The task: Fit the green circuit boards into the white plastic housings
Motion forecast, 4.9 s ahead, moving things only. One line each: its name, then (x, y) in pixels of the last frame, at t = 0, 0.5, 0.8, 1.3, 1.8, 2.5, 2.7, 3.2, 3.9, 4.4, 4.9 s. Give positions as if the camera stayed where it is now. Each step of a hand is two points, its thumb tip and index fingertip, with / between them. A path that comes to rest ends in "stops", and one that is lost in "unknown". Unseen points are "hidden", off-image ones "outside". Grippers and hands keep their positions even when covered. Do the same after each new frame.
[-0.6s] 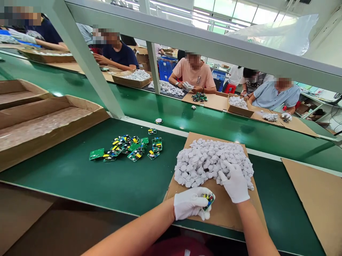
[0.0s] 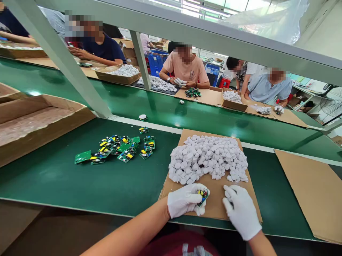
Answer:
green circuit board: (203, 196) (203, 195) (206, 192) (214, 194) (215, 193) (214, 193) (214, 193) (217, 190) (218, 195) (215, 192) (214, 196)
white plastic housing: hidden hidden hidden (227, 197) (221, 197) (219, 197) hidden hidden hidden hidden (213, 201)
left hand: (203, 200)/(208, 195) (208, 204)/(208, 197) (212, 202)/(212, 188) (214, 196)/(217, 192) (219, 200)/(219, 190) (221, 200)/(222, 196) (227, 206)/(221, 201) (219, 194)/(221, 195) (220, 197)/(221, 199) (219, 194)/(220, 197) (220, 198)/(215, 203)
right hand: (224, 201)/(222, 190) (214, 225)/(213, 196) (217, 218)/(218, 192) (233, 199)/(231, 188) (226, 203)/(226, 199) (222, 200)/(216, 192) (220, 201)/(215, 190) (219, 200)/(217, 192) (214, 200)/(215, 182) (214, 201)/(213, 194) (212, 204)/(217, 181)

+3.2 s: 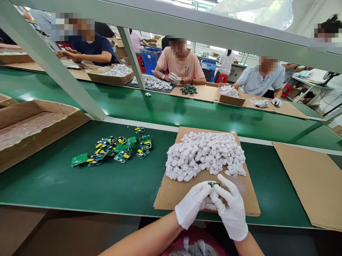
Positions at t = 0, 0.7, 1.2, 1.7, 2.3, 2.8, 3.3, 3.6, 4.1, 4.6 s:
green circuit board: (213, 185) (214, 189) (212, 186) (211, 190) (212, 196) (212, 196) (211, 190) (213, 187) stops
left hand: (215, 189)/(218, 189) (216, 191)/(218, 193) (215, 189)/(217, 192) (217, 192)/(212, 197) (210, 193)/(216, 194) (213, 196)/(215, 196) (217, 195)/(219, 195) (215, 191)/(220, 192) (213, 189)/(219, 194) (214, 189)/(217, 194)
right hand: (216, 194)/(214, 187) (211, 194)/(213, 177) (211, 195)/(209, 188) (209, 198)/(214, 176) (215, 193)/(213, 178) (214, 193)/(208, 181) (212, 191)/(209, 179) (214, 188)/(209, 179) (220, 189)/(210, 178) (217, 188)/(210, 179)

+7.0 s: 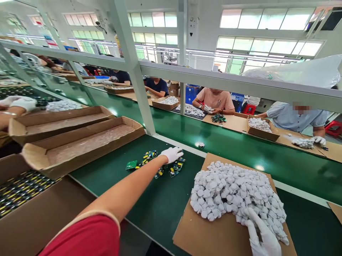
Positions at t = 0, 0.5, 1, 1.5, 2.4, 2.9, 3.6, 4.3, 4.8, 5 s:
green circuit board: hidden hidden hidden hidden (201, 212) (214, 248) (232, 250) (235, 245) (242, 245) (241, 244)
white plastic housing: hidden hidden hidden hidden hidden hidden hidden (268, 255) outside (249, 255)
pile of green circuit boards: (158, 162) (162, 167) (171, 166) (173, 170) stops
left hand: (182, 155)/(182, 151) (143, 150)/(145, 146) (163, 157)/(162, 149) (192, 160)/(188, 158) (202, 205)/(206, 197) (222, 235)/(223, 230) (238, 241)/(239, 237) (239, 242)/(238, 234) (247, 250)/(245, 239) outside/(246, 237)

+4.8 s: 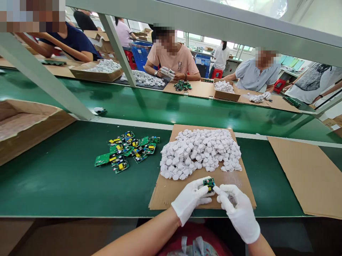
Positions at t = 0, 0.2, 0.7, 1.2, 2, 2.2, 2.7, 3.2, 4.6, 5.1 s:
green circuit board: (209, 185) (208, 185) (205, 185) (205, 186) (210, 187) (211, 187) (210, 188) (208, 189) (203, 195) (205, 185)
white plastic housing: (217, 190) (214, 189) (210, 188) (208, 189) (210, 194) (209, 194) (210, 196) (206, 196) hidden (205, 193)
left hand: (212, 187)/(213, 180) (213, 191)/(213, 179) (210, 188)/(213, 184) (217, 189)/(216, 192) (215, 189)/(215, 194) (214, 186)/(216, 192) (216, 194)/(218, 185) (213, 192)/(215, 187) (205, 187)/(207, 191) (211, 188)/(214, 187)
right hand: (221, 194)/(220, 188) (218, 194)/(217, 190) (215, 194)/(215, 178) (210, 195)/(208, 183) (208, 193)/(210, 175) (207, 195)/(208, 174) (214, 188)/(209, 174) (210, 189)/(204, 178) (206, 190)/(203, 179) (208, 186)/(201, 181)

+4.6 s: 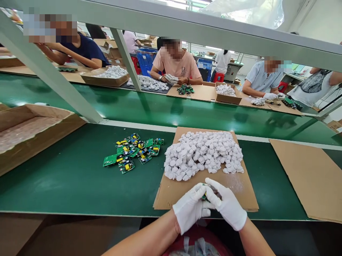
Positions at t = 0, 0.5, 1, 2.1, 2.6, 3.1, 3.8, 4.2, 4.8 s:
green circuit board: (206, 194) (208, 184) (209, 184) (193, 162) (154, 138) (119, 117) stops
white plastic housing: hidden (208, 190) (210, 190) (192, 166) (164, 112) (122, 115) stops
green circuit board: hidden hidden hidden hidden hidden (158, 137) (184, 183) (189, 191) (197, 183)
left hand: (207, 187)/(209, 192) (214, 188)/(216, 188) (213, 189)/(217, 187) (201, 175)/(204, 163) (173, 118)/(169, 115) (161, 141)/(160, 135) (180, 175)/(191, 186) (187, 183)/(196, 193) (197, 178)/(203, 182)
right hand: (208, 191)/(205, 180) (210, 186)/(203, 182) (207, 190)/(205, 188) (219, 179)/(216, 166) (216, 177)/(217, 165) (215, 176)/(214, 166) (201, 173)/(196, 164) (201, 177)/(197, 168) (205, 186)/(200, 179)

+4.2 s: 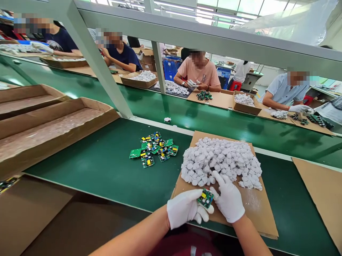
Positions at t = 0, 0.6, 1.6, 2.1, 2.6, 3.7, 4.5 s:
green circuit board: (205, 198) (213, 191) (212, 195) (217, 197) (221, 197) (222, 197) (224, 197)
white plastic housing: hidden hidden hidden hidden (244, 198) (227, 201) (226, 205)
left hand: (204, 189)/(211, 202) (213, 186)/(218, 191) (212, 186)/(217, 186) (216, 192)/(220, 192) (222, 196)/(225, 193) (231, 204)/(231, 202) (232, 203)/(235, 203)
right hand: (215, 186)/(212, 176) (219, 196)/(214, 187) (227, 225)/(228, 197) (230, 219)/(234, 195) (245, 203)/(245, 193) (228, 206)/(226, 193) (228, 210)/(225, 197)

